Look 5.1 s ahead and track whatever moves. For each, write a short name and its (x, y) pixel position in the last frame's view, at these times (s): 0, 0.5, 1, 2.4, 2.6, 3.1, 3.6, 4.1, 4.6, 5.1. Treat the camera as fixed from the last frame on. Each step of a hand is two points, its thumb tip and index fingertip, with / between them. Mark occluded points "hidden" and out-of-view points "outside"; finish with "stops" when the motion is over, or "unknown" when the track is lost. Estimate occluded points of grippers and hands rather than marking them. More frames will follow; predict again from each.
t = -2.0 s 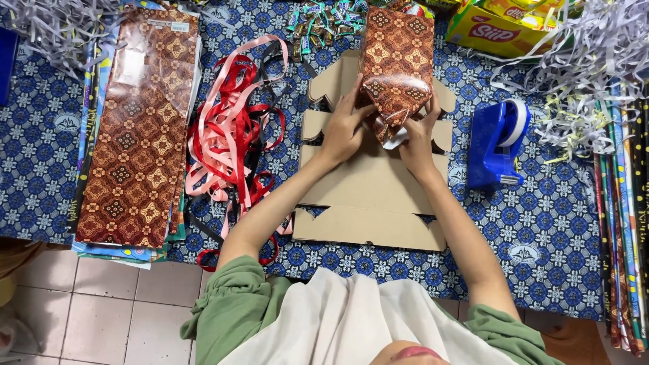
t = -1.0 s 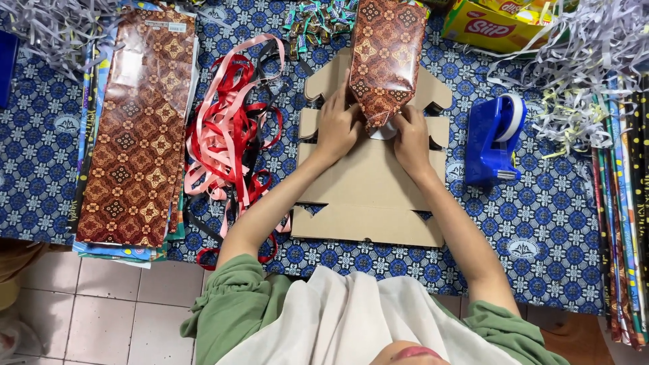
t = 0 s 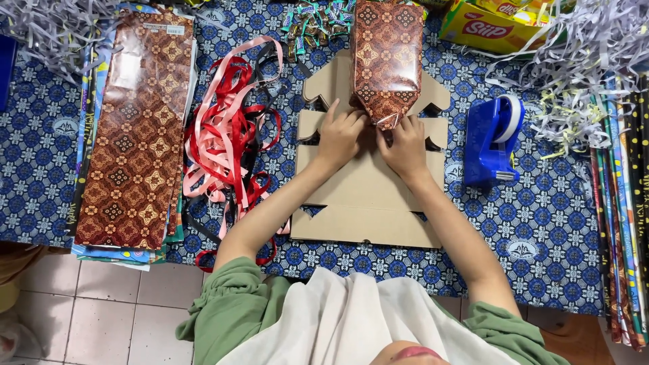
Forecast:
left hand: (356, 125)/(364, 117) (365, 135)/(369, 131) (359, 134)/(369, 129) (371, 145)/(377, 139) (369, 149)/(378, 140) (369, 147)/(371, 143) (365, 140)/(369, 127) (356, 153)/(362, 127) (362, 149)/(356, 132) (360, 152)/(363, 134)
right hand: (375, 129)/(388, 129) (378, 131)/(385, 130) (398, 123)/(396, 132) (399, 129)/(396, 130) (397, 130)/(396, 131) (394, 129)/(400, 127) (390, 134)/(387, 132) (382, 147)/(374, 136) stops

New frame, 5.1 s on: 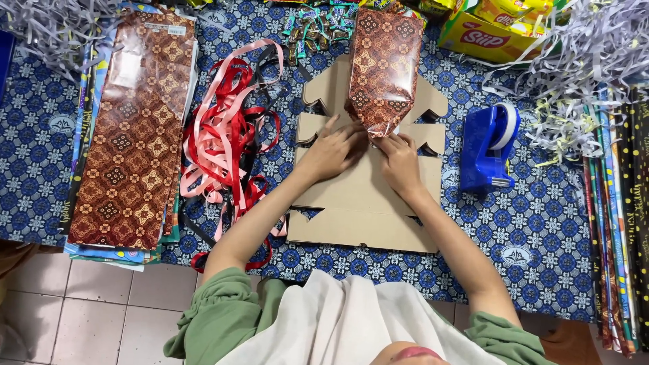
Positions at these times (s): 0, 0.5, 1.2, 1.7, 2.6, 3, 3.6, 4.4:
left hand: (361, 154)/(364, 136) (361, 156)/(366, 144) (360, 154)/(360, 144) (358, 153)/(359, 143) (357, 152)/(360, 145) (356, 151)/(358, 141) (355, 152)/(362, 145) (359, 151)/(357, 148)
right hand: (382, 148)/(371, 141) (386, 143)/(382, 144) (403, 138)/(393, 130) (395, 146)/(389, 140) (382, 140)/(384, 138) (386, 145)/(388, 137) (384, 141)/(381, 140) (377, 147)/(371, 147)

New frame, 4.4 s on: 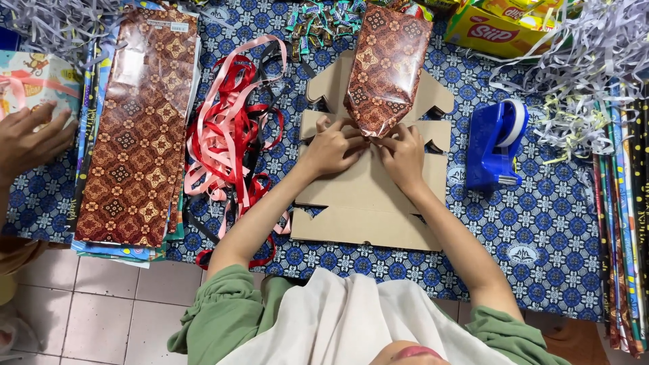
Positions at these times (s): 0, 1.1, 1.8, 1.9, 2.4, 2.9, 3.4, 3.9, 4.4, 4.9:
left hand: (362, 150)/(361, 147) (359, 128)/(354, 124) (342, 119)/(339, 97) (346, 122)/(346, 102) (369, 104)/(390, 93) (370, 91)/(387, 90) (376, 120)/(385, 101) (358, 111)/(371, 111) (365, 110)/(371, 114) (369, 120)/(373, 106)
right hand: (380, 145)/(375, 145) (389, 139)/(389, 138) (395, 140)/(394, 131) (406, 134)/(406, 119) (408, 114)/(413, 90) (399, 104)/(396, 90) (391, 103)/(397, 82) (391, 100)/(392, 83) (387, 103)/(395, 82) (394, 100)/(396, 81)

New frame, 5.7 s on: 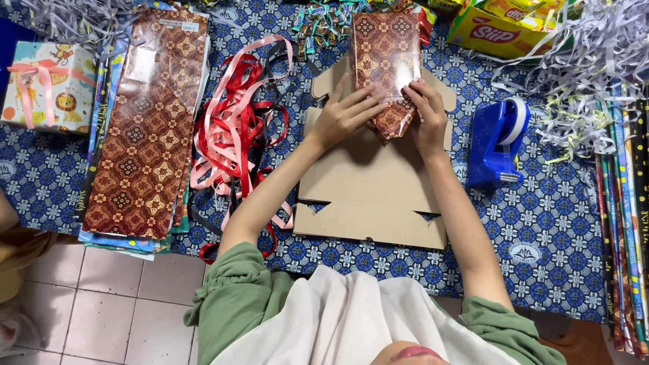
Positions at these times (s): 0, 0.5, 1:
left hand: (374, 121)/(386, 103) (381, 128)/(396, 122) (379, 105)/(388, 104)
right hand: (408, 98)/(403, 86) (401, 101)/(402, 88) (396, 108)/(401, 93)

